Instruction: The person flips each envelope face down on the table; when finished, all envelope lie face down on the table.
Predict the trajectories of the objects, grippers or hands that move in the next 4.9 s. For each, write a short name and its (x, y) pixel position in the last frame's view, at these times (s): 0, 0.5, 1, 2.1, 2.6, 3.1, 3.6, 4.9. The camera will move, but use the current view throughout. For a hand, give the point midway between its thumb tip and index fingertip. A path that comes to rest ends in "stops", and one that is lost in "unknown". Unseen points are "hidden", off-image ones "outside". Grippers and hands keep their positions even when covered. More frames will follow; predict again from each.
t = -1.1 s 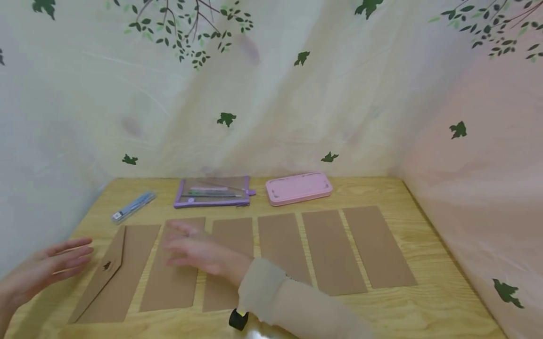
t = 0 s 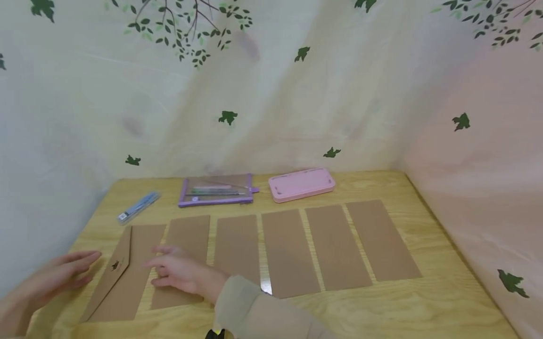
right hand: (147, 258) (147, 261) (143, 266) (145, 262) (140, 262) (139, 262) (138, 259) (133, 257)

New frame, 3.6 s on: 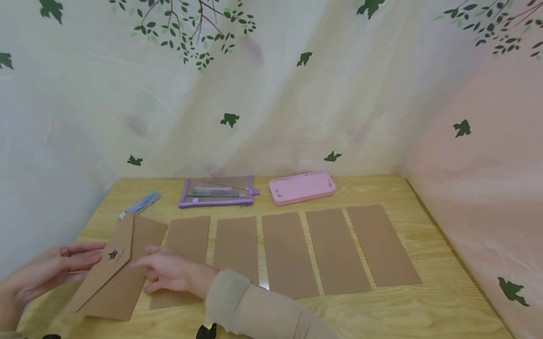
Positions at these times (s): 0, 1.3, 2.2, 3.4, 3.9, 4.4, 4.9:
brown kraft envelope: (120, 266) (124, 262) (132, 264) stops
right hand: (138, 259) (133, 257) (130, 259) (150, 258) (150, 257) (156, 246) (162, 245)

